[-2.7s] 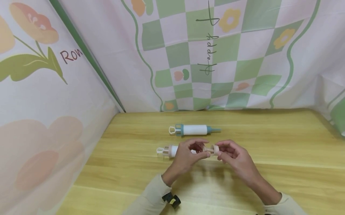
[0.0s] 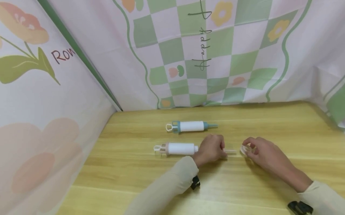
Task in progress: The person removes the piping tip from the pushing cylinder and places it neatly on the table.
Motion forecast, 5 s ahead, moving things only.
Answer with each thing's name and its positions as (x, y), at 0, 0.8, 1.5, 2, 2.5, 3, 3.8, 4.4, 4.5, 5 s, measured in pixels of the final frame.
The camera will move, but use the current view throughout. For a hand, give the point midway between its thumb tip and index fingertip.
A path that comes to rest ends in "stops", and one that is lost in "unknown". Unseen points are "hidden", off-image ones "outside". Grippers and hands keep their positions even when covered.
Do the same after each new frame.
left hand: (232, 154) (232, 155) (233, 155) (233, 154) (233, 149) (223, 139) (196, 119) (183, 114) (181, 114) (176, 114)
right hand: (251, 149) (249, 152) (250, 148) (251, 148) (249, 144) (245, 141) (236, 128) (236, 118) (237, 116) (238, 116)

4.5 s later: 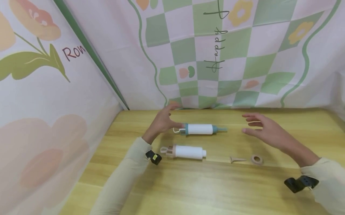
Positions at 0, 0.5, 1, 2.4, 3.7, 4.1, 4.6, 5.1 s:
left hand: (190, 116) (184, 116) (184, 120) (192, 126) (195, 129) (194, 128) (194, 125) (194, 123)
right hand: (250, 122) (250, 121) (246, 125) (228, 126) (222, 127) (222, 127) (223, 125) (225, 123)

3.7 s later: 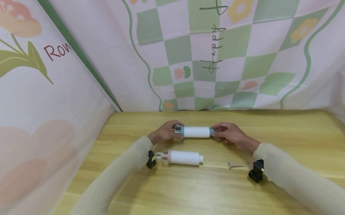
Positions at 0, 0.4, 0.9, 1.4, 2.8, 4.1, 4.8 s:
white piping cylinder with teal collar: (194, 132) (194, 132) (195, 129) (195, 127) (203, 139) (207, 149) (208, 150)
teal piping tip with screw ring: (212, 132) (213, 132) (215, 128) (216, 127) (230, 140) (234, 150) (235, 149)
left hand: (191, 132) (191, 131) (191, 129) (190, 126) (195, 137) (198, 149) (200, 149)
right hand: (219, 130) (219, 130) (221, 128) (222, 126) (236, 138) (241, 147) (242, 148)

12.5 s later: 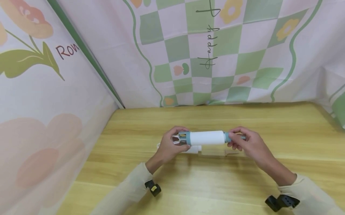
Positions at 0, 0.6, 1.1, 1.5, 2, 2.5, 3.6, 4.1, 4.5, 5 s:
white piping cylinder with teal collar: (204, 138) (203, 137) (202, 137) (201, 136) (201, 132) (196, 126) (187, 115) (187, 116) (189, 119) (189, 121)
teal piping tip with screw ring: (229, 137) (229, 136) (229, 136) (230, 135) (232, 130) (234, 128) (236, 122) (235, 123) (236, 125) (238, 127)
left hand: (196, 139) (195, 138) (195, 138) (194, 137) (193, 134) (189, 128) (183, 117) (183, 118) (185, 120) (185, 121)
right hand: (236, 134) (235, 135) (236, 135) (237, 134) (239, 129) (240, 127) (242, 121) (241, 122) (241, 123) (244, 125)

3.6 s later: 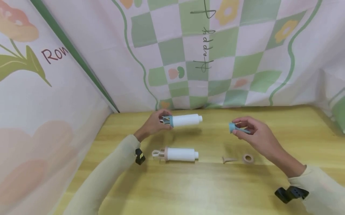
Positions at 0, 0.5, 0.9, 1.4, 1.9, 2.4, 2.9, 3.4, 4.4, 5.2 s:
teal piping tip with screw ring: (234, 128) (233, 129) (233, 131) (236, 133) (235, 133) (235, 134) (235, 136) (235, 135) (233, 140) (228, 144)
left hand: (179, 122) (179, 123) (181, 125) (182, 126) (182, 126) (181, 125) (175, 121) (168, 122) (180, 131) (202, 137)
right hand: (240, 128) (238, 128) (239, 129) (241, 131) (240, 132) (241, 133) (242, 133) (242, 134) (242, 139) (237, 143)

